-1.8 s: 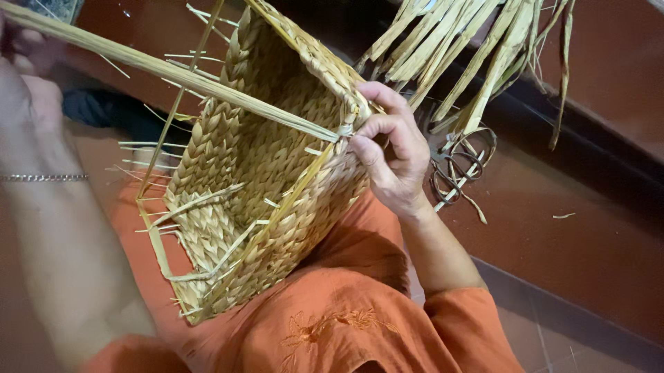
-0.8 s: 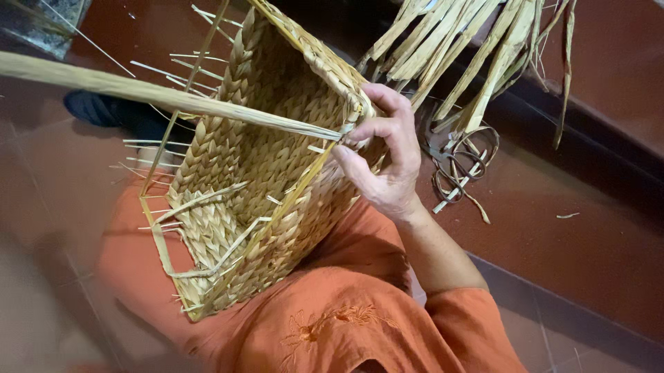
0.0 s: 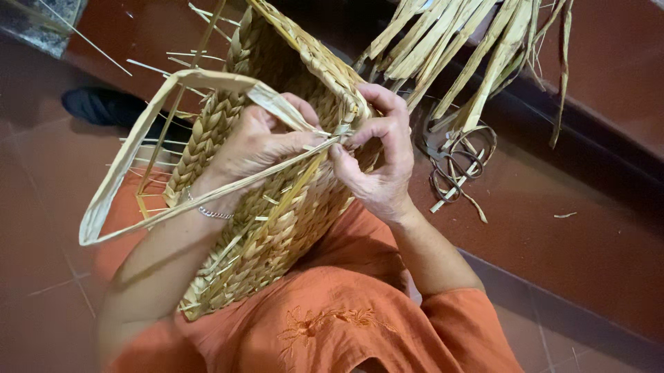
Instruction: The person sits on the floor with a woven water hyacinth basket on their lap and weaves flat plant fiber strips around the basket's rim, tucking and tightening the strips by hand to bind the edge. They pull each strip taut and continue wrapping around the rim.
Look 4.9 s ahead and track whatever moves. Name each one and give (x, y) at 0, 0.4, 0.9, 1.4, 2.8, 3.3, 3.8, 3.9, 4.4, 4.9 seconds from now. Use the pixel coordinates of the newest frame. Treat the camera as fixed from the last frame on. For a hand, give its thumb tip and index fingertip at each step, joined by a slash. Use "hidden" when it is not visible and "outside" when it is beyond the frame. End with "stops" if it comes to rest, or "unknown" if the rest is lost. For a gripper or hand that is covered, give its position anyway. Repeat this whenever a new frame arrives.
woven water hyacinth basket: (280, 176) (283, 175) (282, 175) (285, 186) (292, 165) (291, 167) (277, 156) (279, 154) (282, 153) (282, 160)
long flat plant fiber strip: (114, 176) (111, 172) (159, 151) (169, 86) (355, 190) (338, 98) (330, 118) (331, 120) (357, 123) (300, 149)
left hand: (317, 139)/(313, 122) (319, 137)/(320, 116) (314, 131)/(323, 131) (327, 164)/(324, 150) (317, 201)/(312, 175) (311, 105)/(292, 58) (308, 85)/(305, 79) (307, 82)/(305, 84) (314, 70)/(306, 63) (309, 67)/(309, 81)
right hand: (334, 146)/(356, 136) (338, 149)/(348, 135) (343, 158)/(350, 162) (387, 217)/(394, 216) (359, 211)/(362, 191) (348, 134)/(344, 136) (332, 148)/(347, 165) (334, 150)/(348, 165) (376, 145)/(375, 167) (342, 82)/(332, 66)

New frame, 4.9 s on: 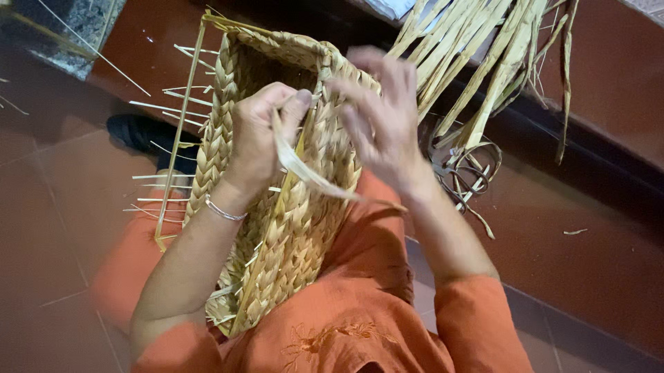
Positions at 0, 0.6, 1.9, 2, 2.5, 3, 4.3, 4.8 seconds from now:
woven water hyacinth basket: (284, 181) (278, 173) (274, 171) (275, 170) (278, 172) (277, 174) (282, 168) (283, 170)
long flat plant fiber strip: (301, 171) (156, 65) (156, 62) (160, 72) (155, 87) (173, 57) (385, 160) (366, 164)
left hand: (309, 97)/(309, 109) (153, 20)/(166, 30) (225, 80)/(245, 81) (265, 92)/(274, 90) (297, 110)/(300, 101) (304, 103)/(307, 103) (302, 112)/(308, 93) (309, 110)/(310, 102)
right hand: (338, 112)/(329, 97) (323, 90)/(320, 66) (322, 117)/(341, 52) (323, 116)/(342, 52) (320, 116)/(345, 55) (326, 120)/(329, 110) (467, 200)/(471, 203) (412, 177)/(413, 157)

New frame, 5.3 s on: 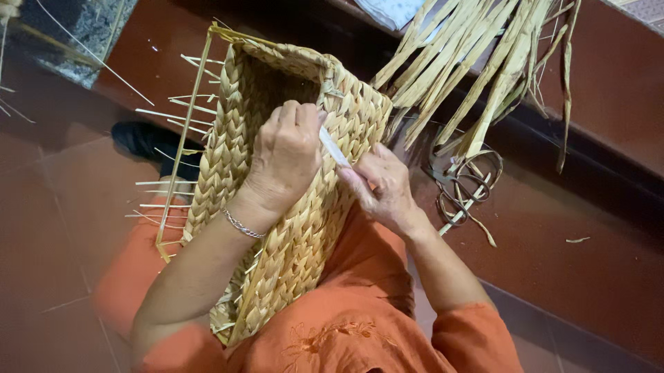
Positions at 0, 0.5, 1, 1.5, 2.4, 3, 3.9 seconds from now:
long flat plant fiber strip: (340, 157) (344, 166) (283, 168) (214, 95) (157, 103) (193, 96) (193, 117)
left hand: (318, 115)/(310, 122) (325, 137)/(309, 101) (301, 123)/(299, 116) (205, 75)/(221, 77) (34, 58)/(38, 45) (273, 113)/(274, 106) (298, 124)/(304, 117)
right hand: (341, 172)/(356, 179) (350, 185)/(358, 195) (338, 147)/(330, 124) (311, 125)/(317, 99) (322, 136)/(318, 92) (322, 133)/(318, 90) (325, 133)/(328, 123)

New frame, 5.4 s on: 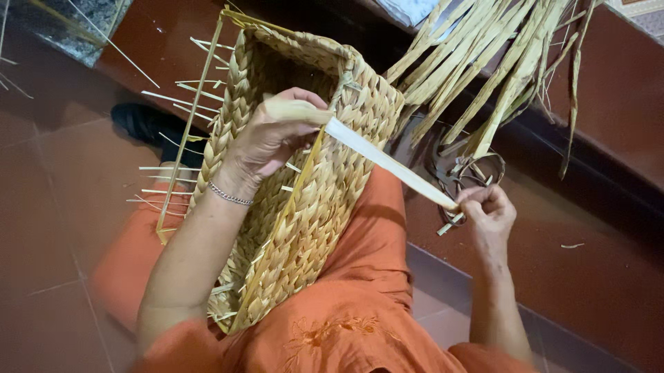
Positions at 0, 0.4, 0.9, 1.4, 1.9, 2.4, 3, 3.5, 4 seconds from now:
long flat plant fiber strip: (384, 161) (382, 176) (360, 162) (350, 173) (311, 213) (247, 169) (185, 100) (188, 106) (220, 102)
left hand: (314, 125)/(317, 106) (308, 121)/(315, 116) (321, 122)/(322, 118) (323, 134)/(321, 123) (323, 138)/(316, 124) (267, 108)/(276, 105) (94, 70)/(71, 61) (79, 70)/(81, 74) (277, 122)/(284, 118)
right hand: (466, 200)/(471, 202) (444, 219)/(451, 214) (375, 182)/(376, 167) (355, 196)/(370, 205) (338, 240)/(341, 228) (329, 126)/(349, 67) (324, 143)/(353, 71) stops

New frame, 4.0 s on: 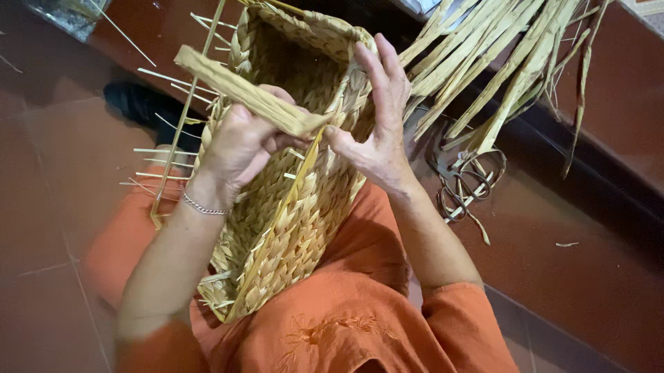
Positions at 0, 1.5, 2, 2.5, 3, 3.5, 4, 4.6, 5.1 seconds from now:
woven water hyacinth basket: (282, 166) (288, 165) (286, 167) (289, 170) (290, 167) (287, 168) (285, 184) (263, 177) (306, 191)
long flat plant fiber strip: (223, 81) (335, 146) (375, 170) (367, 173) (344, 172) (345, 186) (215, 201) (201, 142) (219, 117)
dark metal scissors: (450, 186) (450, 186) (450, 186) (450, 186) (450, 186) (450, 186) (450, 186) (452, 204) (450, 202)
left hand: (282, 106)/(288, 101) (319, 119)/(319, 111) (313, 138)/(320, 119) (321, 135)/(322, 125) (320, 135)/(316, 129) (322, 139)/(313, 131) (274, 138)/(279, 140) (185, 121)/(203, 134) (255, 132)/(259, 140)
right hand: (332, 132)/(364, 55) (400, 178)/(403, 181) (440, 201)/(449, 204) (417, 198)/(417, 185) (346, 190)/(366, 201) (353, 213)/(366, 226) (368, 204)/(362, 213) (461, 211)/(465, 188) (451, 211)/(461, 198)

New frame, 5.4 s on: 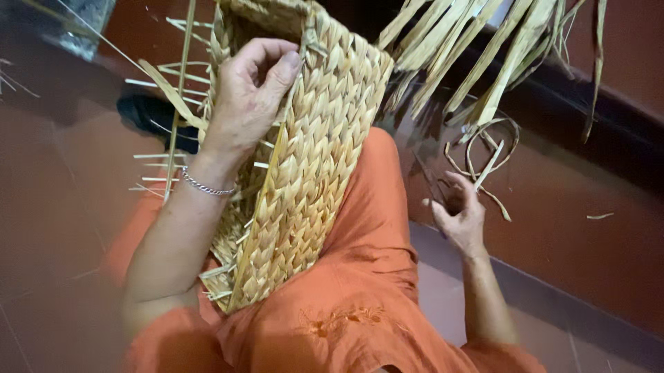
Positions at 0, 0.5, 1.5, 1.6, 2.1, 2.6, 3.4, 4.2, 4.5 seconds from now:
woven water hyacinth basket: (288, 155) (278, 152) (279, 148) (279, 145) (282, 146) (282, 146) (274, 147) stops
long flat plant fiber strip: (182, 107) (182, 107) (182, 107) (182, 107) (218, 106) (179, 111) (165, 121) (135, 96) (131, 68)
dark metal scissors: (438, 189) (351, 107) (374, 85) (407, 92) (448, 174) (447, 176) (419, 178) stops
left hand: (296, 58)/(299, 52) (301, 45)/(303, 44) (303, 44)/(308, 44) (297, 45)/(305, 44) (230, 118)/(231, 91) (87, 101)/(72, 94) (265, 116)/(272, 112) (276, 120)/(283, 112) (276, 125)/(284, 117)
right hand: (430, 199)/(450, 172) (342, 137)/(366, 89) (366, 101)/(381, 61) (392, 109)/(412, 76) (439, 179)/(456, 154) (441, 175)/(451, 157) (296, 131)/(311, 127) (298, 130)/(304, 122) (293, 135)/(295, 123)

